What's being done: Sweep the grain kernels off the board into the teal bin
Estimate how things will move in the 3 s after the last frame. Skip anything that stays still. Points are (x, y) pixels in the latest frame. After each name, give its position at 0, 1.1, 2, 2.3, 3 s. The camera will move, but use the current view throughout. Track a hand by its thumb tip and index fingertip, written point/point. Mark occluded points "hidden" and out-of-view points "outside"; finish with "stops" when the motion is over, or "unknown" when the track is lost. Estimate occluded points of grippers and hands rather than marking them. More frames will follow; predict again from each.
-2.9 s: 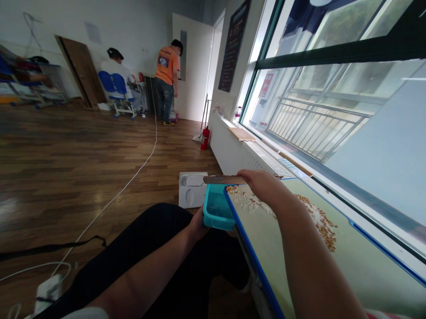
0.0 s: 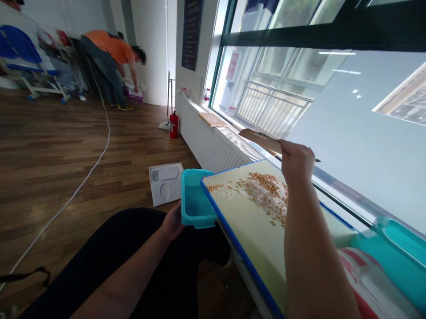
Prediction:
brown cardboard piece: (268, 143) (261, 165) hidden hidden (239, 174)
right hand: (284, 147)/(278, 141) (268, 167)/(265, 163) unknown

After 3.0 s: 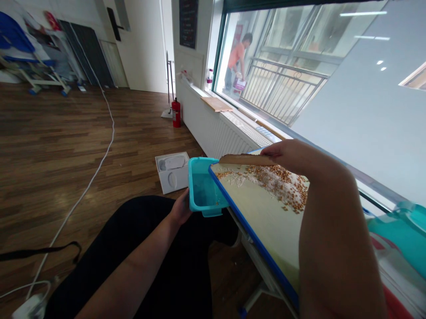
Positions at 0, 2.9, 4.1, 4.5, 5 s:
brown cardboard piece: (249, 159) hidden (267, 129) (267, 131) (262, 126)
loose grain kernels: (277, 183) (270, 178) stops

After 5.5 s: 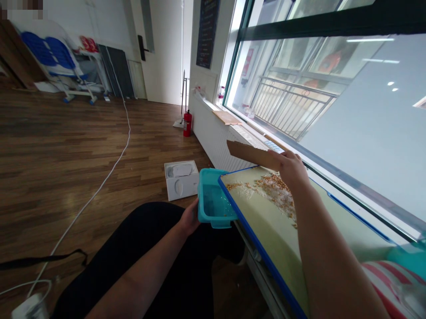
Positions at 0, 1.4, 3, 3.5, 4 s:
brown cardboard piece: (256, 155) (239, 167) hidden (236, 180) (237, 175)
loose grain kernels: (276, 191) (275, 201) hidden (283, 206) (285, 206)
right hand: (282, 162)/(268, 153) (260, 177)/(246, 165) unknown

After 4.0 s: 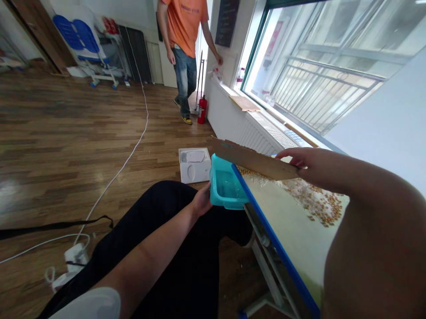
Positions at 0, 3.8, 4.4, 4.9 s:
brown cardboard piece: (254, 160) (375, 280) (302, 182) (298, 175)
left hand: (213, 183)/(223, 183) (208, 185)/(215, 181) (206, 182)/(213, 179) (205, 180)/(211, 177)
right hand: (300, 172)/(274, 163) (353, 296)/(374, 291) (295, 201)/(296, 207) (292, 191)/(296, 200)

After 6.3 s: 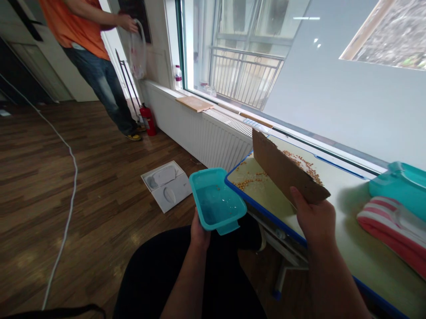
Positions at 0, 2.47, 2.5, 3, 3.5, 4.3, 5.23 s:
teal plastic bin: (217, 200) (227, 202) (226, 202) (230, 201) (228, 199) (230, 203) (233, 210)
brown cardboard piece: (285, 171) (253, 138) (252, 137) (249, 145) (246, 152) (243, 165) (246, 174)
loose grain kernels: (301, 165) (301, 165) (301, 165) (301, 165) (283, 179) (315, 181) (322, 182)
left hand: (199, 206)/(205, 199) (207, 207)/(214, 202) (206, 207)/(214, 202) (210, 206)/(216, 203) (210, 205)/(215, 199) (211, 208)/(217, 203) (214, 215)/(221, 209)

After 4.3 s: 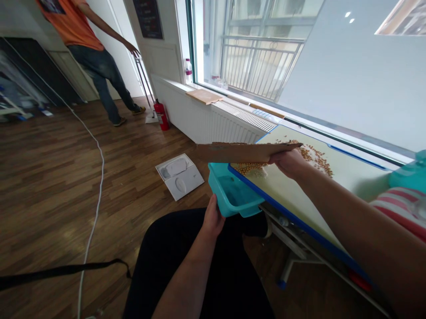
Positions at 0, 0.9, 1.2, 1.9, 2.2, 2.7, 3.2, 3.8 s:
teal plastic bin: (234, 190) (237, 196) (238, 197) (237, 198) (237, 199) (235, 194) stops
brown cardboard piece: (246, 152) (249, 160) (249, 162) (250, 168) (251, 167) (253, 152) (281, 127) (313, 168)
loose grain kernels: (309, 159) (311, 158) (313, 158) (315, 160) (319, 160) (301, 160) stops
left hand: (216, 193)/(222, 190) (218, 199)/(225, 195) stops
right hand: (266, 158)/(269, 153) (270, 165)/(273, 161) (268, 163)/(273, 163) (273, 166)/(276, 166) (273, 167)/(277, 165) (275, 159)/(278, 156) (298, 147)/(299, 139) (329, 187)/(330, 175)

